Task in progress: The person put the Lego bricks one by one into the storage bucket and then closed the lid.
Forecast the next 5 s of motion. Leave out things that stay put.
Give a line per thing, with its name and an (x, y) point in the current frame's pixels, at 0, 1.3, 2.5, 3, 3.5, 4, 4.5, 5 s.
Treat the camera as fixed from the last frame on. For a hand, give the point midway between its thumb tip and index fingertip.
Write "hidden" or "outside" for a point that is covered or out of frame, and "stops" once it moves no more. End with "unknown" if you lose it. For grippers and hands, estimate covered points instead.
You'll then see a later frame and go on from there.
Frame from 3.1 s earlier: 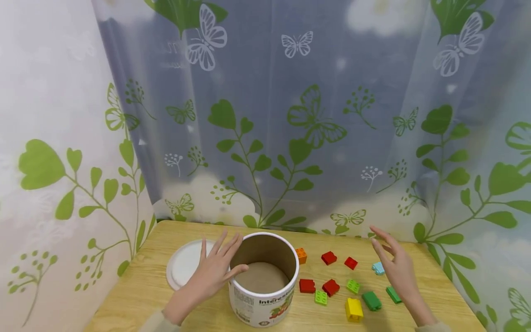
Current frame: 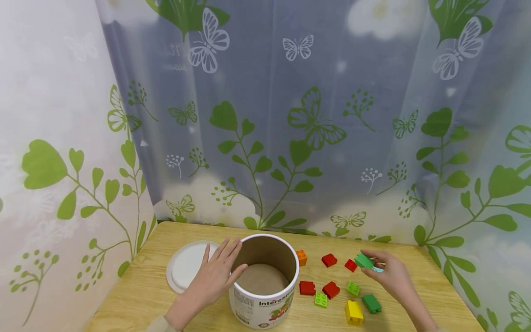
dark green Lego brick: (364, 262) (308, 244) (260, 248) (258, 261) (266, 276) stops
right hand: (357, 256) (304, 239) (259, 244) (259, 242) (274, 232) (303, 233) (334, 247) (354, 268)

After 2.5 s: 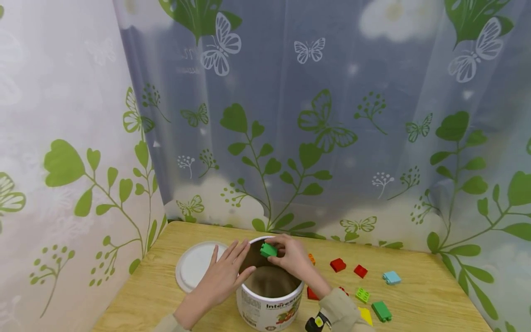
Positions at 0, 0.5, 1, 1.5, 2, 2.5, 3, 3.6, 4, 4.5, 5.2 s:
dark green Lego brick: (268, 250) (265, 263) (274, 278) stops
dark green Lego brick: (382, 311) (382, 311) (382, 311) (382, 311) (382, 311) (382, 311) (382, 311) (381, 309) (382, 293) (375, 278) (357, 263)
right hand: (267, 246) (267, 244) (282, 234) (312, 237) (343, 251) (364, 273) (373, 295) (373, 301) (373, 285) (366, 271) (347, 256)

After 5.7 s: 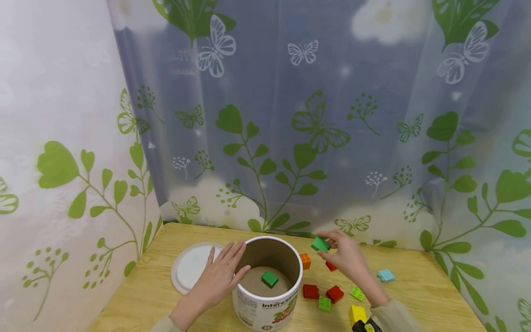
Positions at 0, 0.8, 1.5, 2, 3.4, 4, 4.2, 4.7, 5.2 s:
dark green Lego brick: (320, 244) (276, 250) (262, 257) (253, 281) stops
yellow Lego brick: (358, 314) (358, 314) (358, 314) (358, 314) (358, 314) (358, 314) (358, 314) (358, 317) (358, 301)
right hand: (315, 240) (272, 246) (259, 252) (260, 242) (332, 251) (343, 285) (345, 295) (345, 304) (347, 292)

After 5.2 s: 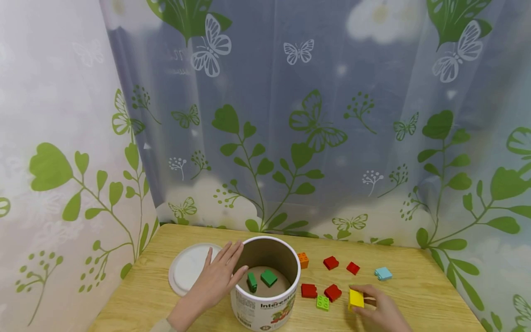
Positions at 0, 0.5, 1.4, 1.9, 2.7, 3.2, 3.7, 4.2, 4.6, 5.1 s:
yellow Lego brick: (356, 300) (354, 281) (331, 265) (300, 253) (271, 257) (266, 262) (257, 291) stops
right hand: (345, 290) (343, 274) (321, 257) (293, 247) (266, 252) (263, 256) (265, 246) (292, 240) (311, 240) (349, 238)

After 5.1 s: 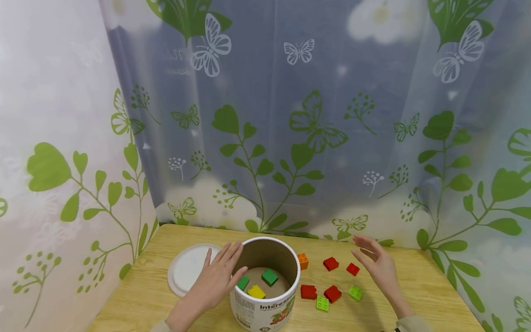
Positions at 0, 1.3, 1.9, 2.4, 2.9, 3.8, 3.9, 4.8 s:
light blue Lego brick: hidden (382, 274) (384, 271) (379, 262) (370, 257) (340, 246) (334, 245) (281, 244)
right hand: (349, 239) (374, 265) (375, 263) (369, 255) (361, 252) (332, 241) (326, 239) (277, 240)

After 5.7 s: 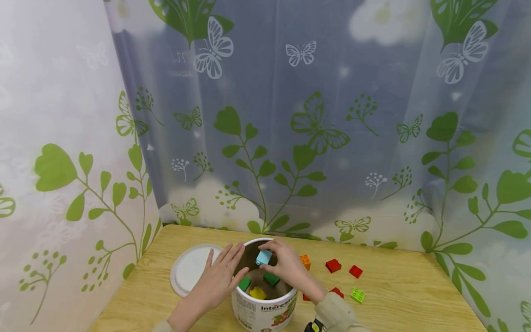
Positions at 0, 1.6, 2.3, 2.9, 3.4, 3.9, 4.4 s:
light blue Lego brick: (264, 257) (255, 277) stops
lime green Lego brick: (358, 295) (358, 295) (358, 295) (358, 295) (357, 293) (354, 287) (350, 272)
right hand: (260, 253) (305, 241) (346, 257) (351, 277) (349, 285) (347, 281) (344, 268)

